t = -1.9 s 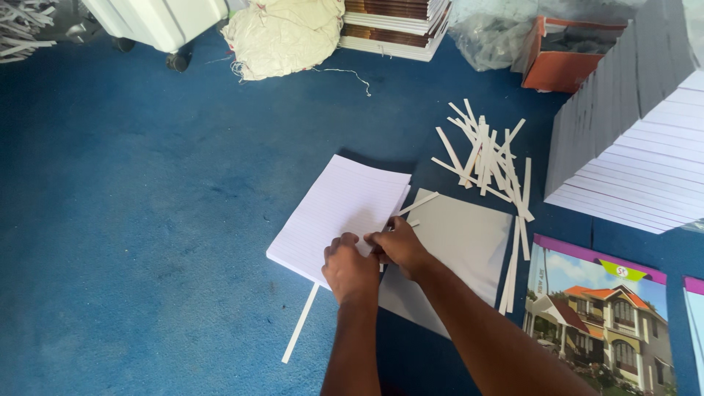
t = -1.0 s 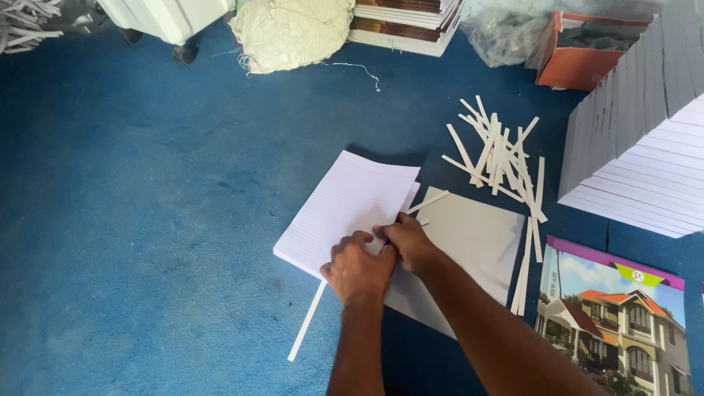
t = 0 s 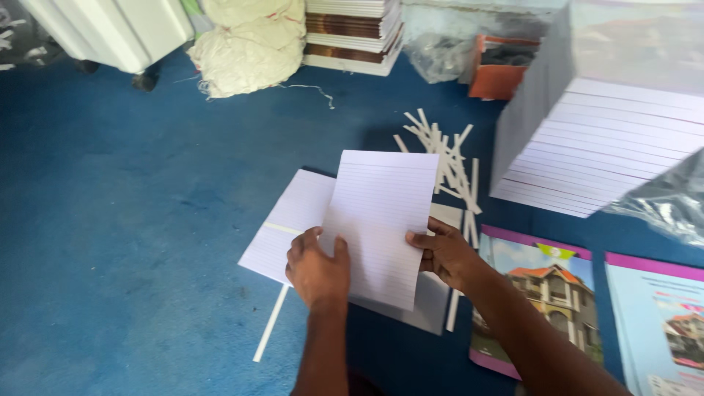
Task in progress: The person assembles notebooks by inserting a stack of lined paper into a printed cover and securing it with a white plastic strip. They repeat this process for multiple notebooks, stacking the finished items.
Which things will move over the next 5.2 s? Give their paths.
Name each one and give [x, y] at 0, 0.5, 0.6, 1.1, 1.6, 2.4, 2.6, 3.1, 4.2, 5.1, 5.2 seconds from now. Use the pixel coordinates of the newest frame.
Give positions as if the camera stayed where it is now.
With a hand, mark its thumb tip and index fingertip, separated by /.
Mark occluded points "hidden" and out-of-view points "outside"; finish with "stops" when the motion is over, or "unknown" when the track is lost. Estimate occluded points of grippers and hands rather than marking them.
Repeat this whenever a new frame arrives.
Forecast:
bundle of lined paper: [380, 225] [459, 246] [473, 258] [512, 296] [513, 309] [501, 277] [503, 277] [501, 277] [499, 276] [493, 289] [490, 292]
front cover with house picture: [536, 305] [536, 305] [536, 305] [536, 305] [536, 305] [546, 303] [547, 307] [551, 307] [654, 279] [553, 278] [543, 284]
left hand: [341, 239]/[314, 231] [406, 256]/[389, 254] [421, 265]/[406, 263] [477, 306]/[449, 291] [483, 322]/[456, 296] [473, 303]/[450, 277] [474, 303]/[450, 278] [474, 304]/[447, 277] [476, 302]/[447, 277] [508, 321]/[496, 298] [505, 321]/[494, 297]
right hand: [407, 235]/[408, 222] [500, 263]/[490, 251] [520, 276]/[514, 259] [562, 318]/[546, 300] [559, 323]/[554, 311] [578, 328]/[599, 327] [572, 343]/[615, 340] [591, 348]/[623, 341] outside [659, 326]/[646, 320] [643, 328]/[634, 323]

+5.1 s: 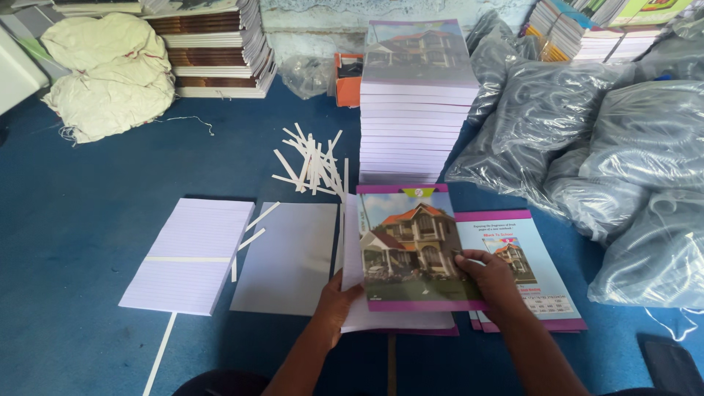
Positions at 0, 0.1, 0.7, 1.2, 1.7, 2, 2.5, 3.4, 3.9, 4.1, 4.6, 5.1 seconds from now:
bundle of lined paper: [352, 264] [351, 267] [346, 272] [345, 277] [343, 279] [342, 279] [358, 287] [390, 304] [391, 304] [389, 298] hidden hidden
front cover with house picture: [416, 246] [410, 253] [399, 269] [397, 270] [395, 270] [394, 271] [397, 269] [379, 245] [379, 239] [374, 233] [368, 230] [397, 255]
light blue back cover: [517, 264] [517, 264] [517, 264] [517, 264] [517, 264] [517, 264] [491, 258] [502, 269] [490, 236] [479, 240] [418, 263] [452, 266]
left hand: [363, 286]/[359, 271] [362, 287]/[358, 271] [364, 286]/[357, 273] [346, 274]/[357, 279] [343, 273]/[347, 280] [366, 285]/[363, 274] [367, 287]/[362, 272] [352, 270]/[346, 255] [352, 267]/[346, 251] [346, 261]/[343, 243] [341, 260]/[336, 241] [367, 277]/[362, 261]
right hand: [461, 259]/[457, 258] [454, 263]/[452, 262] [439, 276]/[440, 277] [436, 274]/[439, 273] [431, 273]/[441, 271] [430, 274]/[440, 272] [460, 279]/[482, 262] [478, 280]/[487, 282] [520, 248]/[518, 242] [522, 234]/[524, 225] [461, 259]/[456, 255] [452, 285]/[448, 270]

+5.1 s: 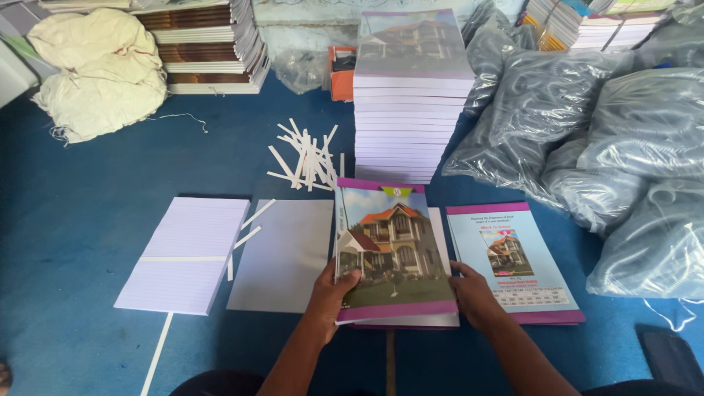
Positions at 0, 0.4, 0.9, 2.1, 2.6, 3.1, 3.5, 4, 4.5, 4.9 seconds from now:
front cover with house picture: [391, 249] [401, 253] [406, 260] [405, 265] stops
light blue back cover: [437, 259] [405, 324] hidden hidden hidden hidden hidden hidden hidden hidden
left hand: [360, 271]/[356, 255] [372, 275]/[366, 261] [378, 277]/[369, 261] [377, 280]/[371, 265] [379, 280]/[371, 267] [350, 274]/[349, 269] [329, 290]/[298, 267] [316, 293]/[289, 270] [298, 289]/[289, 272] [300, 263]/[288, 253]
right hand: [447, 278]/[444, 263] [459, 261]/[449, 269] [448, 263]/[441, 275] [435, 282]/[440, 274] [432, 279]/[446, 269] stops

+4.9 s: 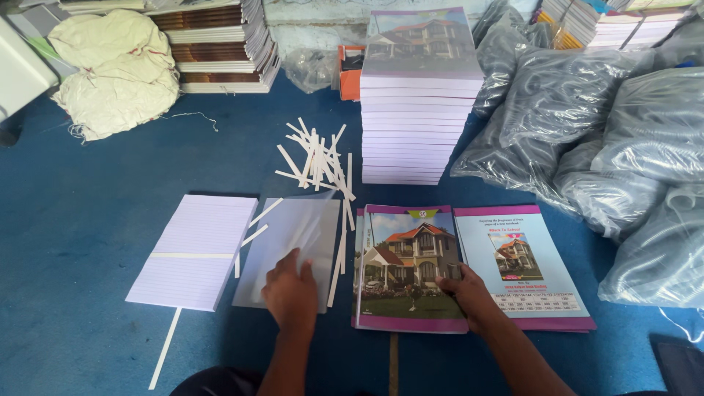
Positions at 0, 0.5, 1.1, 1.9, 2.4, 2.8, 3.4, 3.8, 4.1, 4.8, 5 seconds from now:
front cover with house picture: [411, 267] [414, 267] [414, 266] [413, 267] [414, 267] [413, 267] [412, 266] [412, 266] [412, 267] [418, 255] [424, 249]
clear plastic sheet: [295, 247] [381, 236] [381, 257] [390, 263] [391, 264] [392, 263] [408, 274] [411, 269] [412, 269] [416, 255] [422, 249]
left hand: [308, 262]/[296, 252] [389, 281]/[375, 259] [377, 292]/[382, 283] [351, 287]/[318, 279] [369, 299]/[335, 278] [352, 284]/[346, 269] [358, 280]/[356, 270] [365, 285]/[357, 272] [367, 291]/[358, 273] [361, 271]/[347, 258] [356, 262]/[340, 250]
right hand: [437, 279]/[440, 269] [440, 278]/[442, 268] [439, 279]/[442, 269] [438, 279]/[442, 270] [439, 279]/[443, 271] [437, 279]/[442, 273] [435, 280]/[442, 272] [436, 279]/[442, 273] [436, 279]/[443, 272] [442, 262]/[445, 243] [450, 254]/[450, 225]

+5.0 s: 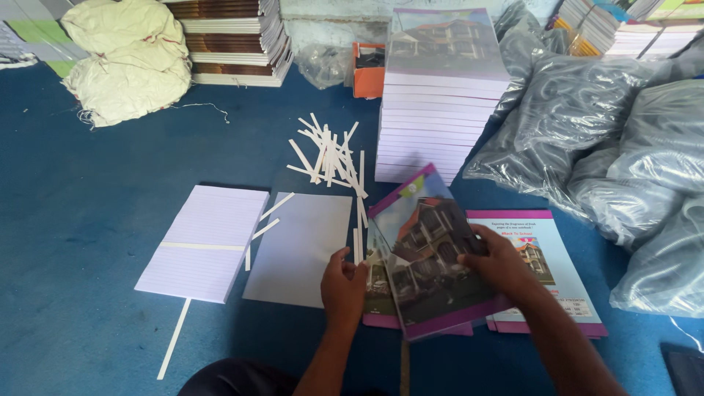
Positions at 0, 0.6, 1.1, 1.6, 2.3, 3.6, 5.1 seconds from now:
bundle of lined paper: hidden [407, 234] [406, 230] [426, 231] stops
front cover with house picture: [435, 253] [424, 259] [420, 256] [427, 259] stops
clear plastic sheet: [435, 253] [424, 259] [420, 256] [427, 259] stops
left hand: [365, 264]/[350, 250] [375, 250]/[335, 220] [369, 251]/[358, 239] [370, 258]/[361, 236] [367, 260]/[356, 235] [369, 260]/[355, 237] [372, 259]/[362, 243]
right hand: [462, 260]/[462, 230] [455, 251]/[431, 220] [453, 250]/[430, 223] [478, 250]/[482, 223] [503, 252]/[495, 240] [488, 262]/[482, 255] [484, 264]/[476, 258]

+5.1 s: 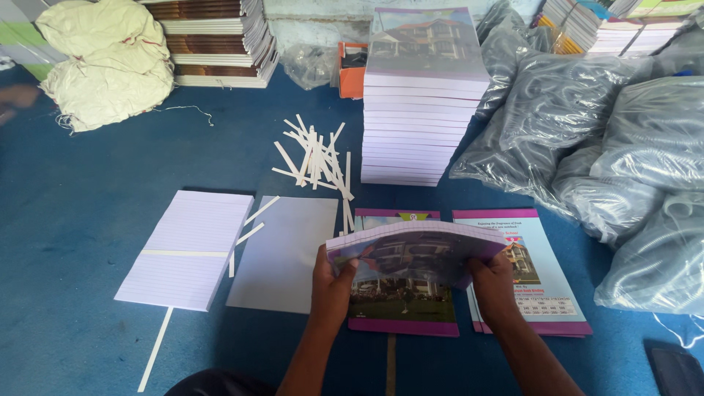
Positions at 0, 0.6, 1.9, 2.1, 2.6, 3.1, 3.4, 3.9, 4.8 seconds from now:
bundle of lined paper: [416, 228] [417, 229] [380, 236] [377, 237] [399, 204] [428, 184] [453, 182] [438, 206] [436, 207]
front cover with house picture: [416, 257] [416, 257] [402, 261] [401, 261] [396, 242] [423, 243] [442, 234] [431, 250] [428, 251]
clear plastic sheet: [416, 257] [416, 257] [402, 261] [401, 261] [396, 242] [423, 243] [442, 234] [431, 250] [428, 251]
left hand: [357, 259]/[348, 243] [359, 259]/[351, 243] [358, 258]/[353, 242] [358, 258]/[354, 241] [352, 253]/[319, 231] [380, 254]/[373, 236] [387, 242]/[379, 233] [387, 253]/[376, 240] [386, 261]/[356, 242]
right hand: [470, 261]/[463, 255] [470, 263]/[465, 254] [404, 255]/[400, 229] [404, 253]/[403, 242] [419, 237]/[416, 226] [451, 250]/[450, 247] [457, 246]/[457, 245] [449, 256]/[450, 251] [442, 266]/[450, 257]

